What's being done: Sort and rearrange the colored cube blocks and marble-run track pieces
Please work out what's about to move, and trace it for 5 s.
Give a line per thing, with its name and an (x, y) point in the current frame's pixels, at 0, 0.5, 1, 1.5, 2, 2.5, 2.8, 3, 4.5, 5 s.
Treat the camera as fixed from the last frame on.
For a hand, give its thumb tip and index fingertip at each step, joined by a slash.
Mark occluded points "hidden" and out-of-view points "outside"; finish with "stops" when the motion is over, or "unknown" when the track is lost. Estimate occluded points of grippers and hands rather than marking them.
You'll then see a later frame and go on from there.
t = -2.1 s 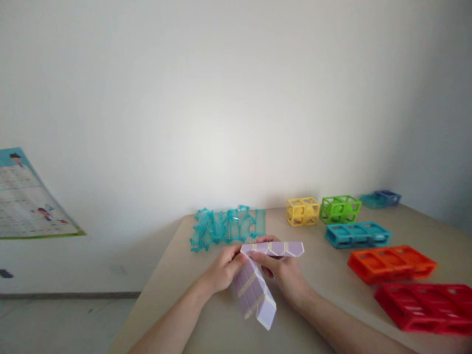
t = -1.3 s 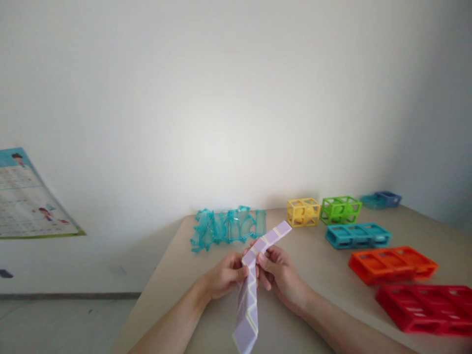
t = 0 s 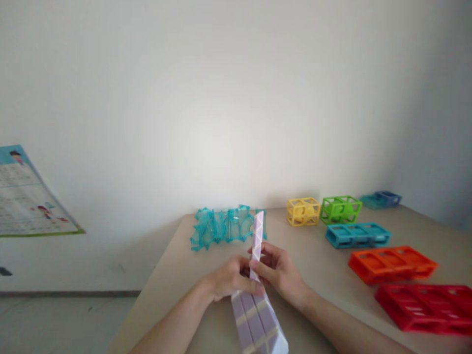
purple and white snake puzzle: (255, 301) (257, 287) (256, 297) (258, 261) (252, 262) (250, 259) (257, 257) (260, 255) (264, 276) (244, 257)
left hand: (265, 293)/(265, 285) (262, 274)/(262, 268) (260, 291)/(264, 254) (256, 254)/(256, 246) (243, 241)/(243, 244) (230, 229)/(233, 239) (245, 240)/(245, 241) (253, 245)/(251, 240) (242, 237)/(245, 243) (240, 235)/(246, 246)
right hand: (249, 265)/(251, 258) (253, 251)/(253, 248) (260, 251)/(253, 265) (262, 242)/(264, 233) (252, 248)/(253, 250) (254, 248)/(254, 247) (259, 246)/(262, 244) (262, 244)/(265, 241) (249, 272)/(245, 273) (241, 291)/(229, 299)

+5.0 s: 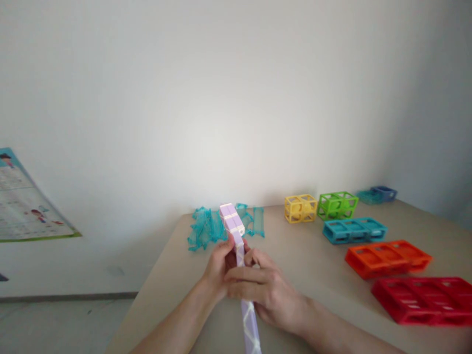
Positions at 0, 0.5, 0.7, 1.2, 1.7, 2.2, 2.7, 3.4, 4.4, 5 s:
purple and white snake puzzle: (240, 256) (240, 254) (240, 256) (253, 274) (256, 281) (252, 282) (251, 286) (242, 287) (257, 288) (261, 289)
left hand: (236, 234)/(243, 245) (238, 240)/(245, 250) (238, 241)/(246, 251) (252, 250)/(263, 284) (256, 252)/(256, 259) (249, 245)/(257, 255) (257, 252)/(258, 265) (257, 254)/(256, 269) (261, 265)/(260, 281) (266, 288)/(264, 306)
right hand: (238, 290)/(226, 299) (238, 315)/(243, 315) (244, 309)/(240, 313) (261, 235)/(259, 229) (254, 242)/(248, 237) (252, 243)/(247, 238) (259, 246)/(259, 259) (257, 239)/(270, 258) (264, 246)/(272, 260) (260, 242)/(264, 258)

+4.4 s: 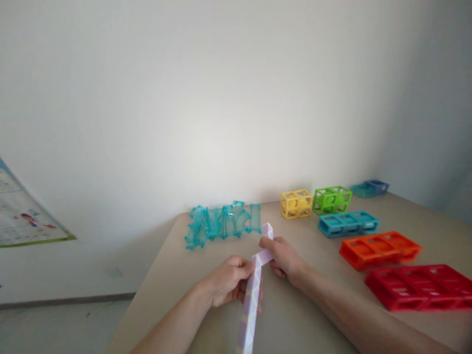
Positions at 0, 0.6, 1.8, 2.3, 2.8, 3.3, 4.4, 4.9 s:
purple and white snake puzzle: (254, 283) (258, 284) (243, 281) (235, 280) (243, 282) (254, 279) (225, 258) (204, 256)
left hand: (258, 260)/(258, 276) (263, 283)/(261, 300) (248, 248)/(261, 265) (247, 245)/(255, 267) (255, 251)/(274, 277) (265, 267)/(269, 283) (231, 233)/(228, 246) (191, 220)/(191, 234)
right hand: (260, 242)/(269, 255) (256, 238)/(261, 254) (265, 226)/(258, 241) (262, 227)/(257, 241) (269, 223)/(256, 245) (284, 209)/(281, 222) (245, 249)/(230, 257) (232, 277)/(227, 296)

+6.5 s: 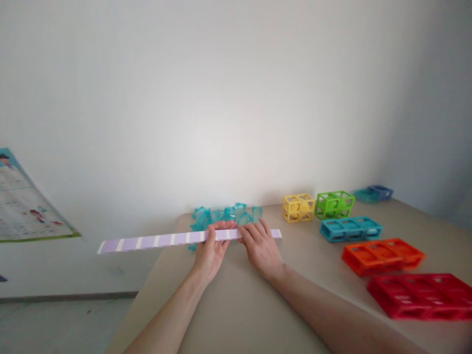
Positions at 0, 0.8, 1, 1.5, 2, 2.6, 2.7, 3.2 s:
purple and white snake puzzle: (195, 237) (234, 202) (234, 204) (230, 204) stops
red cube block row: (421, 295) (421, 295) (421, 295) (421, 295) (397, 292) (370, 261) (367, 257) (377, 253)
orange cube block row: (383, 256) (383, 256) (383, 256) (383, 256) (358, 259) (334, 240) (332, 237) (360, 232)
blue cube block row: (351, 229) (351, 229) (351, 229) (351, 229) (351, 229) (328, 226) (326, 225) (346, 220)
yellow cube block: (298, 207) (298, 207) (298, 207) (298, 207) (298, 207) (298, 207) (298, 207) (287, 212)
green cube block: (334, 205) (334, 205) (334, 205) (334, 205) (334, 205) (334, 205) (334, 205) (307, 197)
left hand: (214, 225)/(223, 224) (223, 232)/(224, 231) (224, 233)/(226, 234) (229, 236)/(230, 241) stops
right hand: (241, 237)/(234, 227) (252, 201)/(248, 198) (256, 201)/(249, 199) (269, 243)/(256, 233) (371, 251)/(365, 225) (335, 229)/(340, 211) (328, 223)/(337, 204) (295, 201)/(293, 195)

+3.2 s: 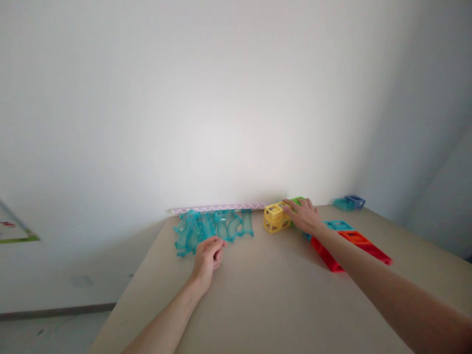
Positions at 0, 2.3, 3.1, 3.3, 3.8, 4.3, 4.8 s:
red cube block row: (355, 256) (355, 256) (355, 256) (355, 256) (316, 263) (279, 295) (304, 323)
orange cube block row: (351, 238) (351, 238) (351, 238) (351, 238) (301, 239) (273, 265) (296, 294)
blue cube block row: (334, 226) (334, 226) (334, 226) (334, 226) (310, 228) (276, 253) (272, 268)
yellow cube block: (277, 217) (243, 265) (243, 258) (246, 259) (245, 256) (232, 245) (243, 242)
green cube block: (296, 204) (279, 245) (272, 257) (275, 256) (274, 255) (261, 231) (272, 225)
left hand: (223, 239)/(225, 248) (247, 269)/(246, 245) (231, 250)/(232, 234) (231, 252)/(230, 235) (230, 252)/(221, 237) (218, 239)/(214, 231) (226, 241)/(225, 231)
right hand: (286, 206)/(284, 201) (273, 251)/(276, 240) (264, 269)/(263, 250) (289, 235)/(279, 227) (299, 235)/(305, 239) (279, 271)/(279, 275) (268, 254)/(268, 245)

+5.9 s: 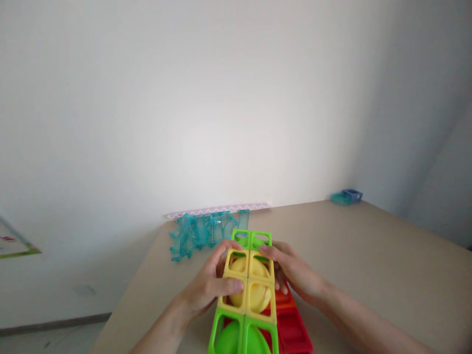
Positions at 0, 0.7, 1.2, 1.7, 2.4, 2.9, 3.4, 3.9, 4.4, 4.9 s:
red cube block row: (288, 332) (288, 332) (288, 332) (288, 332) (288, 332) (273, 337) (283, 294) (282, 276) (281, 271) (281, 271)
orange cube block row: (283, 300) (283, 300) (283, 300) (283, 300) (283, 300) (269, 297) (260, 284) (262, 276) (262, 275) hidden
blue cube block row: (265, 270) (265, 270) (265, 270) (265, 270) (265, 270) (267, 272) (249, 274) (248, 296) (255, 300) (255, 300)
yellow cube block: (249, 283) (246, 282) (233, 273) (234, 275) (232, 274) (234, 269) (224, 295) (226, 305) (225, 304) (244, 308)
green cube block: (251, 241) (250, 239) (236, 237) (236, 239) (237, 240) (234, 238) (242, 255) (244, 259) (245, 260) (252, 255)
green cube block: (243, 335) (240, 334) (227, 320) (227, 323) (223, 323) (227, 313) (197, 334) (192, 340) (187, 333) (208, 339)
green and yellow cube pair: hidden hidden (299, 233) (305, 279) (302, 275) (359, 331) (324, 288) (294, 256) (295, 249) (295, 249)
left hand: (242, 287)/(238, 251) (250, 294)/(241, 252) (232, 273)/(225, 241) (234, 276)/(227, 243) (231, 274)/(226, 242) (231, 267)/(225, 235) (218, 291)/(228, 254) (216, 302)/(229, 261) (216, 306)/(230, 261) (237, 325)/(245, 248)
right hand: (260, 245)/(259, 259) (257, 247)/(257, 255) (295, 224)/(294, 237) (293, 267)/(287, 269) (285, 256)/(287, 265) (332, 319)/(292, 312) (309, 272)/(302, 281) (289, 245)/(285, 234) (286, 231)/(281, 224) (245, 266)/(244, 251)

